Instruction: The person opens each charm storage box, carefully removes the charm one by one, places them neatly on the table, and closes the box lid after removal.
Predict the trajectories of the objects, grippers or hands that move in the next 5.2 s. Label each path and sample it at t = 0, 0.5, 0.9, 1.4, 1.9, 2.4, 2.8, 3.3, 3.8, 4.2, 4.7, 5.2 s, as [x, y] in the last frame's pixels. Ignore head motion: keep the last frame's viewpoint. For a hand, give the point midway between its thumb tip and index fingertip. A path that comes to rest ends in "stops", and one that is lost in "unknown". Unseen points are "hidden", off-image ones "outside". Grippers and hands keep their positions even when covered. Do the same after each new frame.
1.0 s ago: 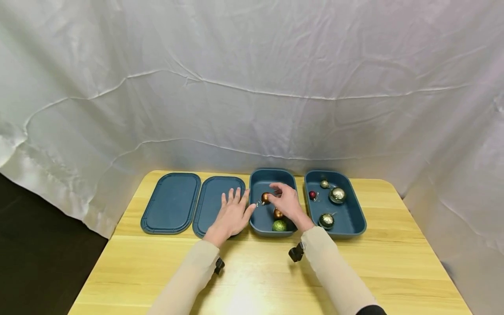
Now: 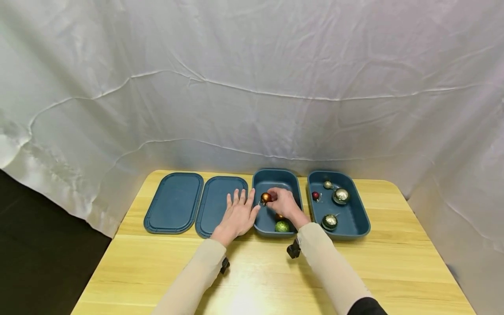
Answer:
orange ball ornament: [265, 198] [264, 199] [264, 199] [269, 200] [272, 208] [273, 221] [271, 235] [267, 252] [266, 258] stops
right hand: [268, 197] [264, 199] [265, 199] [270, 199] [273, 209] [274, 223] [270, 236] [268, 252] [266, 259] [266, 261] [267, 261] [270, 248]

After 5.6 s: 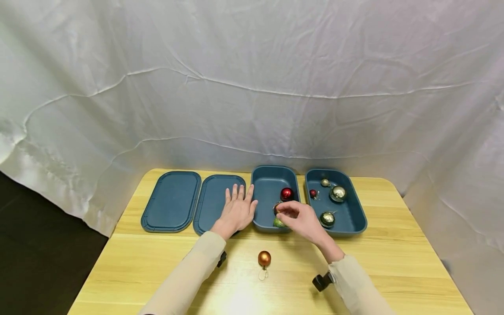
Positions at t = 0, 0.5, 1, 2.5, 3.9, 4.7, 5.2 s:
orange ball ornament: [278, 210] [278, 210] [275, 208] [271, 206] [286, 235] [287, 258] [286, 259]
right hand: [278, 213] [280, 203] [277, 206] [271, 206] [287, 238] [287, 259] [286, 261]

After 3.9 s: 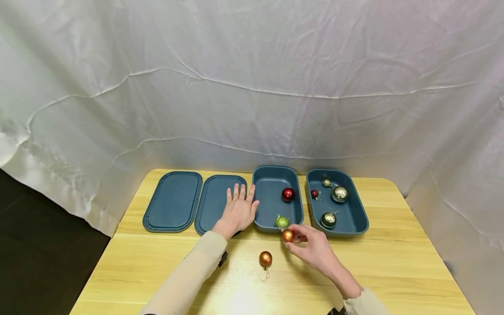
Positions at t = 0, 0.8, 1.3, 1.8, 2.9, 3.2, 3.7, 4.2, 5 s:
orange ball ornament: [287, 235] [288, 258] [287, 260] stops
right hand: [288, 238] [288, 259] [287, 261] [286, 262] [285, 263] [285, 264] [287, 263] [287, 264] [296, 229]

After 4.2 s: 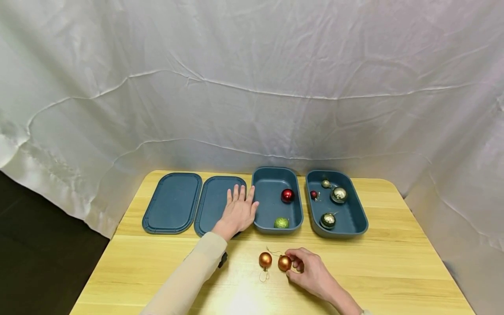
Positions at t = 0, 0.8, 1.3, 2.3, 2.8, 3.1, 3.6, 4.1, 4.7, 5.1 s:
green glitter ball ornament: [282, 223] [282, 223] [282, 223] [278, 223] [275, 219] [272, 216] [269, 214] [272, 212] [284, 215] [292, 223]
right hand: [287, 264] [295, 230] [288, 217] [283, 217] [275, 218] [273, 214] [270, 213] [272, 212] [285, 214] [292, 223]

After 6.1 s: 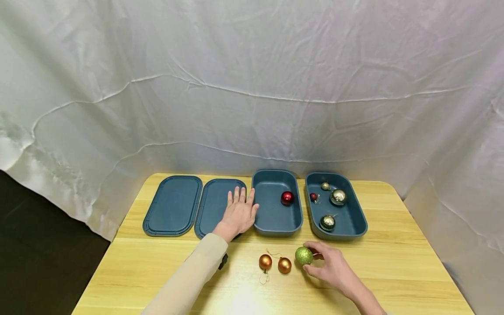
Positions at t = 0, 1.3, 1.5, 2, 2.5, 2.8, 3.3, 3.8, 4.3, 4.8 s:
green glitter ball ornament: [303, 255] [303, 263] stops
large shiny red ball ornament: [287, 198] [287, 198] [287, 198] [287, 198] [287, 198] [287, 198] [287, 198] [287, 198] [287, 197] [277, 196]
right hand: [304, 256] [303, 263] [303, 264] [303, 264] [303, 264] [304, 259] [304, 216] [290, 199] [284, 196] [281, 196]

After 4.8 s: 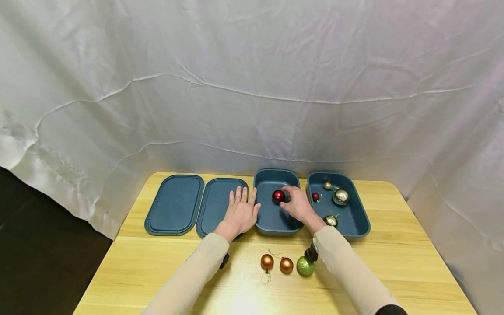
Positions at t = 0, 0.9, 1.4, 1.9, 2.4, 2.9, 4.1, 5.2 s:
large shiny red ball ornament: [279, 196] [276, 197] [274, 198] [279, 195] [291, 201] [307, 215] [330, 247] [334, 264]
right hand: [282, 195] [277, 195] [276, 197] [280, 195] [293, 202] [307, 216] [330, 249] [334, 265]

